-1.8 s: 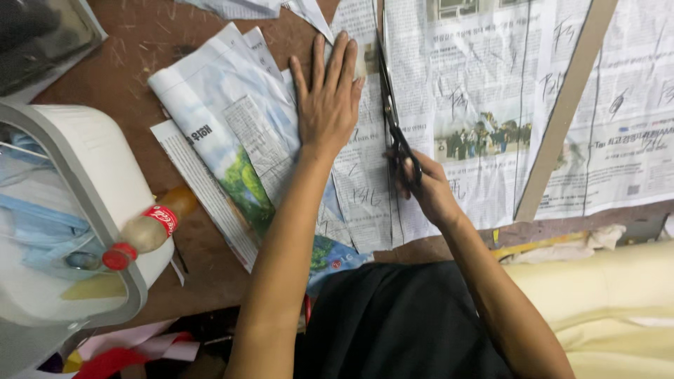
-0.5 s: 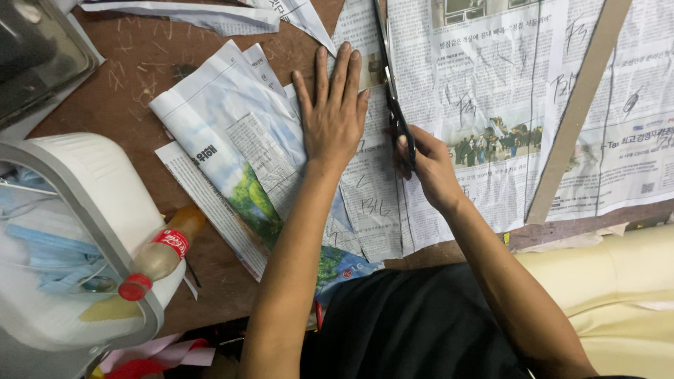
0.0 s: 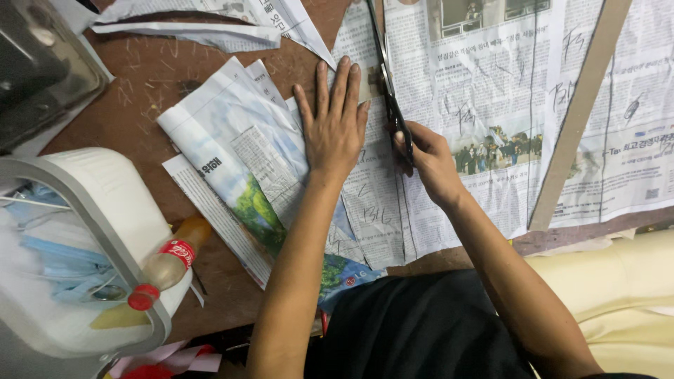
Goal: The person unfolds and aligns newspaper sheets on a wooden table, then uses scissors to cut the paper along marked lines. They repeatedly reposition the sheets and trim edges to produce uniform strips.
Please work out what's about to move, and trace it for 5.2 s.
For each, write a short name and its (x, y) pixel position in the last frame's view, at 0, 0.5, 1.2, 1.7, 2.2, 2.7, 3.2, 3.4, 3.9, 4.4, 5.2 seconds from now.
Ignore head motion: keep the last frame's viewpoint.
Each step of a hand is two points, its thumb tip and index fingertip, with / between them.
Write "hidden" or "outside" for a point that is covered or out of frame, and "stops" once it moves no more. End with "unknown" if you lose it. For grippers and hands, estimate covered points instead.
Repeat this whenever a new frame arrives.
black scissors: (392, 99) (425, 101) (454, 267) (438, 295) (422, 288) (420, 273) (418, 252) (416, 236) (413, 213) (409, 191) (403, 164)
tapered newspaper pattern piece: (373, 184) (373, 184) (356, 157) (356, 180) stops
thin newspaper strip: hidden hidden (398, 198) (397, 200) (396, 213) (397, 209) (399, 205) (398, 201) (399, 200) (398, 204) (394, 198)
left hand: (367, 104)/(353, 66) (368, 102)/(353, 66) (376, 193)/(382, 173) (405, 245)/(389, 224) (402, 247)/(403, 251) (403, 245)/(404, 251) (405, 252)/(406, 259) (404, 253)/(404, 262) (403, 258)/(404, 267) stops
right hand: (398, 132)/(387, 133) (427, 137)/(412, 133) (470, 301)/(453, 286) (467, 342)/(448, 323) (435, 333)/(421, 313) (430, 317)/(417, 300) (431, 297)/(420, 277) (430, 285)/(417, 265) (425, 258)/(414, 249) (421, 228)/(412, 228) (412, 197)/(401, 197)

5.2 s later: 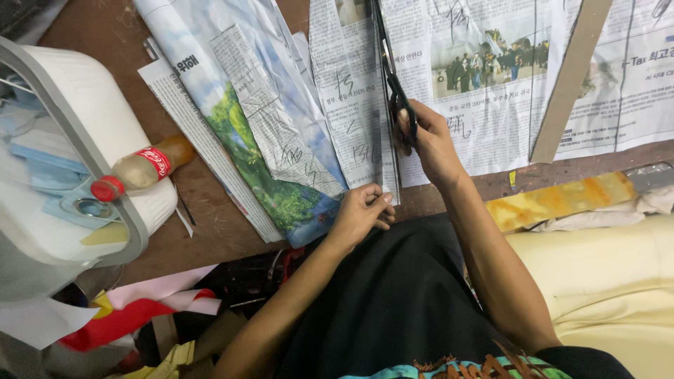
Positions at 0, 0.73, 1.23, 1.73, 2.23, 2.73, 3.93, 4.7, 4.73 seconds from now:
black scissors: (391, 74) (564, 91) outside outside outside hidden hidden hidden hidden
large marked newspaper sheet: (532, 79) (532, 79) (532, 79) outside (531, 251) stops
tapered newspaper pattern piece: (348, 93) (348, 93) (348, 93) (348, 93) (348, 93) (347, 119) (373, 127) (378, 131) (379, 130)
thin newspaper strip: (386, 126) (377, 112) (383, 97) (383, 97) (383, 97) (383, 97) (403, 140) stops
long brown cardboard strip: (571, 79) (571, 79) (571, 79) outside (612, 136) stops
left hand: (391, 195)/(391, 204) (370, 191)/(373, 195) (406, 155)/(398, 147) (614, 78)/(607, 9) (431, 98)/(443, 69) (364, 153)/(364, 102) (382, 168)/(378, 107) (393, 155)/(392, 100) (394, 153)/(393, 99)
right hand: (400, 111)/(390, 117) (551, 132)/(548, 113) (668, 77)/outside outside outside outside (410, 176)/(409, 146) stops

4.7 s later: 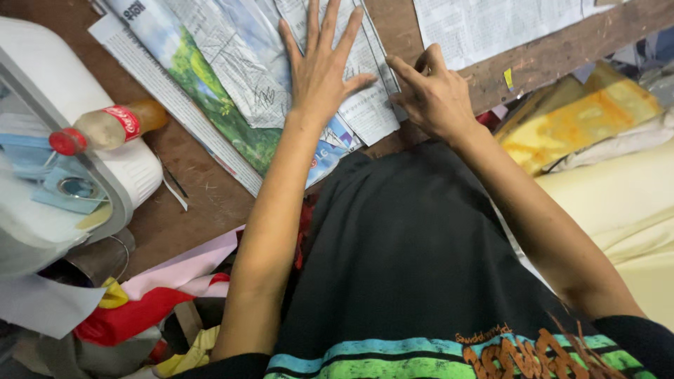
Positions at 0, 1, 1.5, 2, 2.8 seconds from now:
tapered newspaper pattern piece: (358, 65) (360, 68) (365, 77) (366, 77) outside
thin newspaper strip: (380, 56) (391, 71) (391, 74) (391, 74) (372, 23)
left hand: (374, 79)/(358, 8) (376, 84)/(363, 13) (389, 96)/(382, 34) (389, 97)/(381, 33) (382, 85)/(371, 20)
right hand: (394, 100)/(389, 58) (409, 122)/(402, 90) (407, 124)/(404, 91) (408, 124)/(403, 92) (430, 106)/(436, 77)

